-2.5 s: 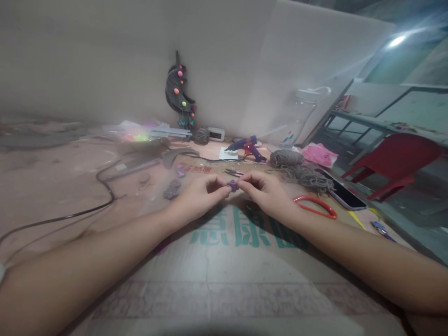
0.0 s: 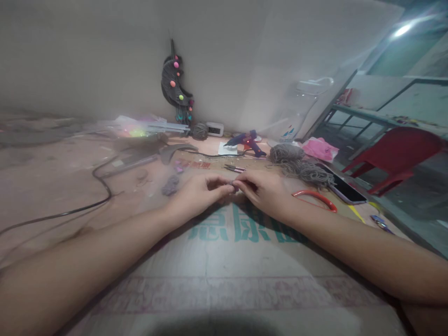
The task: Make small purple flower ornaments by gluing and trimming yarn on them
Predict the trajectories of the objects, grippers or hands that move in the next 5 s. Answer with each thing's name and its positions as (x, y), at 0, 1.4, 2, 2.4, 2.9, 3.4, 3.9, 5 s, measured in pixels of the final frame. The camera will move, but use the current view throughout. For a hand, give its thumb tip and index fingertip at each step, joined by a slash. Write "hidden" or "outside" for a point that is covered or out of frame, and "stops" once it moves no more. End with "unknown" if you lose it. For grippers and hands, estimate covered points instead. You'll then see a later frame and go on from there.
left hand: (235, 188)/(236, 191) (230, 187)/(232, 193) (232, 186)/(230, 194) (232, 183)/(230, 190) (231, 182)/(230, 188) (230, 181)/(230, 186) (231, 183)/(230, 189) (229, 180)/(226, 187)
right hand: (236, 183)/(236, 188) (237, 182)/(234, 188) (237, 183)/(237, 190) (238, 184)/(233, 180) (235, 184)/(232, 179) (235, 186)/(231, 182) (234, 182)/(237, 186) (246, 168)/(238, 168)

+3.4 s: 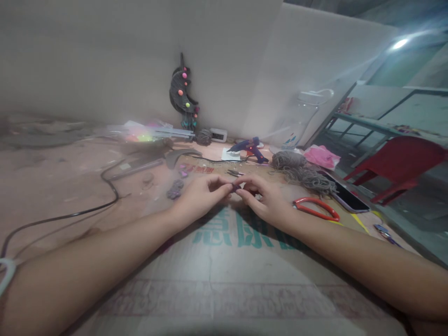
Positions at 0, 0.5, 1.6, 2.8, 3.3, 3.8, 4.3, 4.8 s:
right hand: (239, 191)/(235, 187) (237, 188)/(240, 191) (250, 174)/(242, 174) (253, 180)/(245, 183) unknown

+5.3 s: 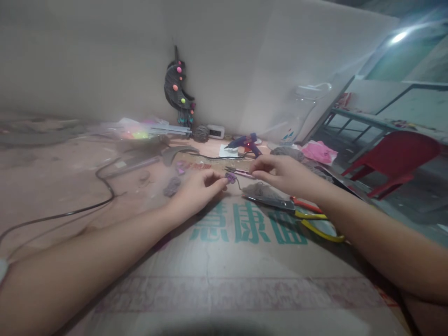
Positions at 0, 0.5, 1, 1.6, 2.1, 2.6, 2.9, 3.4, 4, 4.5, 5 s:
right hand: (252, 173)/(251, 174) (246, 176)/(236, 172) (248, 174)/(238, 163) (245, 176)/(238, 172) (246, 176)/(237, 175) (250, 173)/(239, 167) (248, 169)/(239, 161) (244, 173)/(237, 173) (237, 180)/(237, 185) stops

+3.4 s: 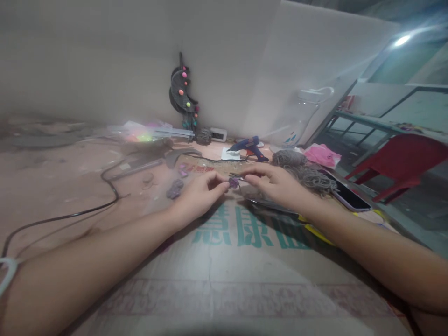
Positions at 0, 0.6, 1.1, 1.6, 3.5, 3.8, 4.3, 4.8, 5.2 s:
right hand: (246, 176)/(240, 177) (240, 183)/(239, 188) (239, 184)/(238, 189) (240, 182)/(239, 189) (309, 320)/(298, 328) (246, 183)/(241, 165) (236, 192)/(236, 199) (263, 168)/(263, 168) (257, 156)/(256, 146)

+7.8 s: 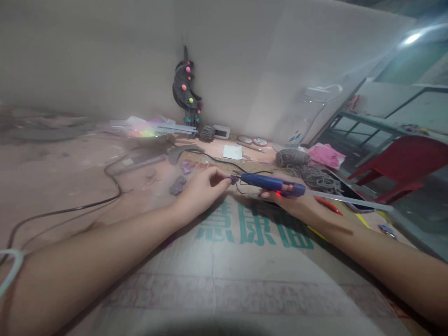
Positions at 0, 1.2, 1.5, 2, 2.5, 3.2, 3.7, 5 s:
blue hot glue gun: hidden (271, 188) (271, 188) (272, 187) (273, 186) (272, 185) (271, 186) (253, 139)

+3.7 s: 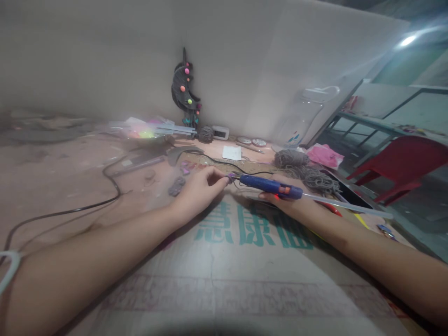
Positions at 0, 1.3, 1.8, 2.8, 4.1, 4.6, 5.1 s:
blue hot glue gun: (270, 187) (251, 140) (248, 144) stops
right hand: (259, 194)/(257, 185) (246, 148)/(250, 149) (255, 149)/(255, 146) (244, 182)/(242, 185) (241, 186)/(241, 174) (237, 187)/(244, 180) (243, 180)/(240, 183)

